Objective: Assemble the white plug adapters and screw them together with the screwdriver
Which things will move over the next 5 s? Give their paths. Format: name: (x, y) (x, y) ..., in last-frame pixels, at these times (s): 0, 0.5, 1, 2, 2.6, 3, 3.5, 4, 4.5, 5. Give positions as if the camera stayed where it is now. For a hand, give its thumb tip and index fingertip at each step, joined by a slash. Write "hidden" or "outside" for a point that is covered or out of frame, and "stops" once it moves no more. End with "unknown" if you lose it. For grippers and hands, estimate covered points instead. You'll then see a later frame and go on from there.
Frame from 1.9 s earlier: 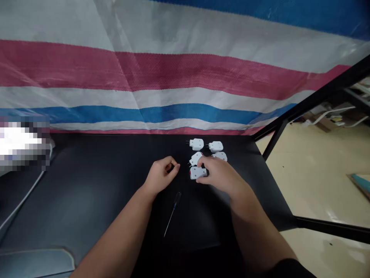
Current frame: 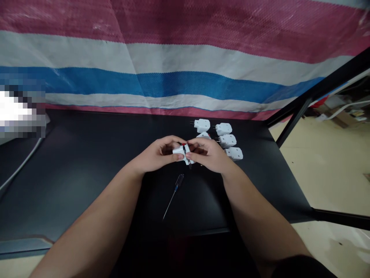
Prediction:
white plug adapter body: (180, 153) (170, 144) (171, 146) (174, 149) (172, 139) (175, 146) (179, 150) (179, 149) (178, 143) (178, 147)
white plug adapter cover: (188, 154) (187, 152) (187, 157) (185, 164) stops
left hand: (183, 157)/(188, 144) (169, 145)/(171, 133) (166, 150)/(171, 135) (171, 157)/(174, 147) (167, 137)/(175, 129) (181, 156)/(186, 134) (186, 162)/(184, 147) (186, 160)/(185, 144) (184, 152)/(179, 135) (187, 158)/(182, 141)
right hand: (184, 156)/(184, 147) (184, 157)/(190, 152) (187, 161)/(187, 156) (217, 162)/(211, 163) (205, 163)/(203, 167) (194, 146)/(191, 148) (185, 151)/(183, 148) (187, 149)/(185, 150) (187, 147)/(191, 146) (187, 147)/(184, 148)

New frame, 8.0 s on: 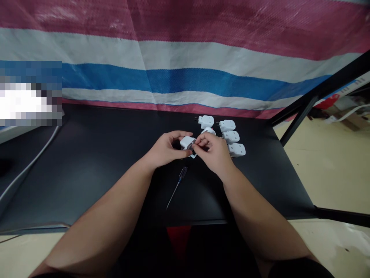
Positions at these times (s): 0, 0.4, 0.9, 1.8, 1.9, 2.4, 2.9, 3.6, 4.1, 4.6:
white plug adapter body: (187, 143) (185, 140) (185, 141) (186, 142) (187, 142) (183, 137) (185, 140) (185, 142) (185, 144) (175, 136)
left hand: (192, 154)/(193, 135) (190, 147)/(189, 132) (190, 146)/(188, 133) (192, 152)/(193, 139) (192, 151)/(193, 138) (188, 144)/(187, 130) (190, 150)/(190, 135) (189, 154)/(191, 139) (189, 157)/(190, 140) (180, 145)/(180, 131)
right hand: (193, 145)/(194, 145) (202, 155)/(202, 154) (198, 146)/(197, 149) (190, 146)/(196, 148) (189, 145)/(198, 146) (189, 147)/(197, 144) (193, 142)/(194, 140) (191, 143)/(196, 144) (189, 143)/(196, 145) (194, 153)/(188, 155)

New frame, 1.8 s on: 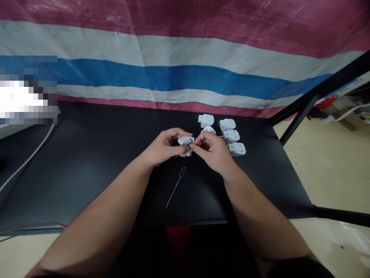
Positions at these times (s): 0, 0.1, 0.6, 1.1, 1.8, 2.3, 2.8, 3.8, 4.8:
white plug adapter body: (186, 141) (187, 141) (183, 136) (184, 139) (185, 142) (184, 143) (174, 135) (177, 143) (183, 148)
white plug adapter cover: (189, 153) (189, 153) (189, 153) (189, 153) (189, 153) (189, 153) (188, 149) (192, 143) (183, 146)
left hand: (192, 151)/(192, 138) (192, 151)/(193, 137) (188, 143)/(187, 130) (190, 150)/(190, 134) (189, 153)/(191, 138) (189, 156)/(190, 140) (179, 144)/(180, 130) (179, 153)/(179, 140) (185, 156)/(187, 146)
right hand: (189, 145)/(195, 148) (188, 144)/(198, 146) (188, 147)/(196, 143) (193, 141)/(194, 139) (191, 142)/(196, 144) (189, 142)/(195, 145) (194, 153)/(187, 154) (192, 148)/(188, 143) (189, 153)/(182, 150)

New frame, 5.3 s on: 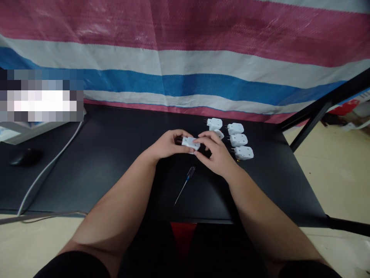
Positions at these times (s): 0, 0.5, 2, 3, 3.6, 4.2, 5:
white plug adapter body: (190, 144) (173, 130) (178, 140) (174, 139) (177, 140) (175, 140) (175, 138)
white plug adapter cover: (191, 142) (176, 130) (181, 141) (176, 140) stops
blue-handled screwdriver: (186, 181) (185, 173) (205, 137) (201, 138) (203, 140) (202, 140) (201, 142)
left hand: (194, 153)/(194, 140) (175, 123)/(181, 120) (191, 138)/(186, 134) (185, 137)/(182, 134) (187, 139)/(184, 137) (186, 138)/(184, 135) (183, 132)/(182, 131)
right hand: (198, 151)/(193, 144) (190, 173)/(190, 173) (210, 138)/(211, 139) (205, 140)/(206, 141) (208, 136)/(211, 145) (203, 141)/(206, 141) (204, 144)/(204, 141)

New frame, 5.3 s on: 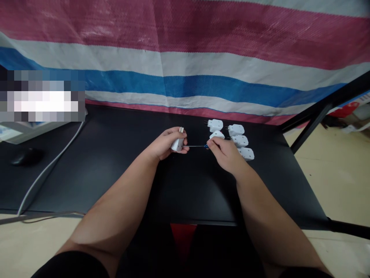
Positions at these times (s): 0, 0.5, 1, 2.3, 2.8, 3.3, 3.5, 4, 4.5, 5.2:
left hand: (188, 136)/(185, 136) (187, 134)/(183, 134) (187, 134)/(183, 134) (186, 134)/(183, 134) (187, 134)/(184, 134) (187, 135)/(184, 134) (184, 131)/(181, 131) stops
right hand: (206, 143)/(208, 150) (203, 146)/(207, 146) (202, 145)/(210, 154) (200, 146)/(207, 154) (201, 148)/(207, 149) (202, 146)/(205, 147) (204, 146)/(207, 143) (207, 143)/(203, 137) (206, 143)/(203, 138) (207, 141)/(203, 148)

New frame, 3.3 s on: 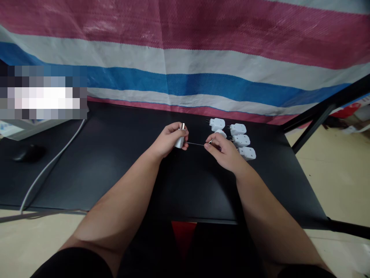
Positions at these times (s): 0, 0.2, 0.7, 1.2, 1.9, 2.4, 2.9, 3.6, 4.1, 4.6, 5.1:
left hand: (190, 133)/(186, 132) (186, 129)/(184, 129) (184, 125)/(182, 127) (184, 126)/(182, 127) (185, 127)/(181, 129) (187, 129)/(183, 130) stops
right hand: (204, 144)/(206, 145) (206, 144)/(209, 142) (210, 141)/(206, 135) (208, 142)/(206, 136) (209, 139)/(205, 147) (206, 141)/(207, 146) (203, 147)/(207, 144) (204, 141)/(207, 149) (204, 142)/(207, 152) (201, 145)/(205, 151) (201, 146)/(205, 150)

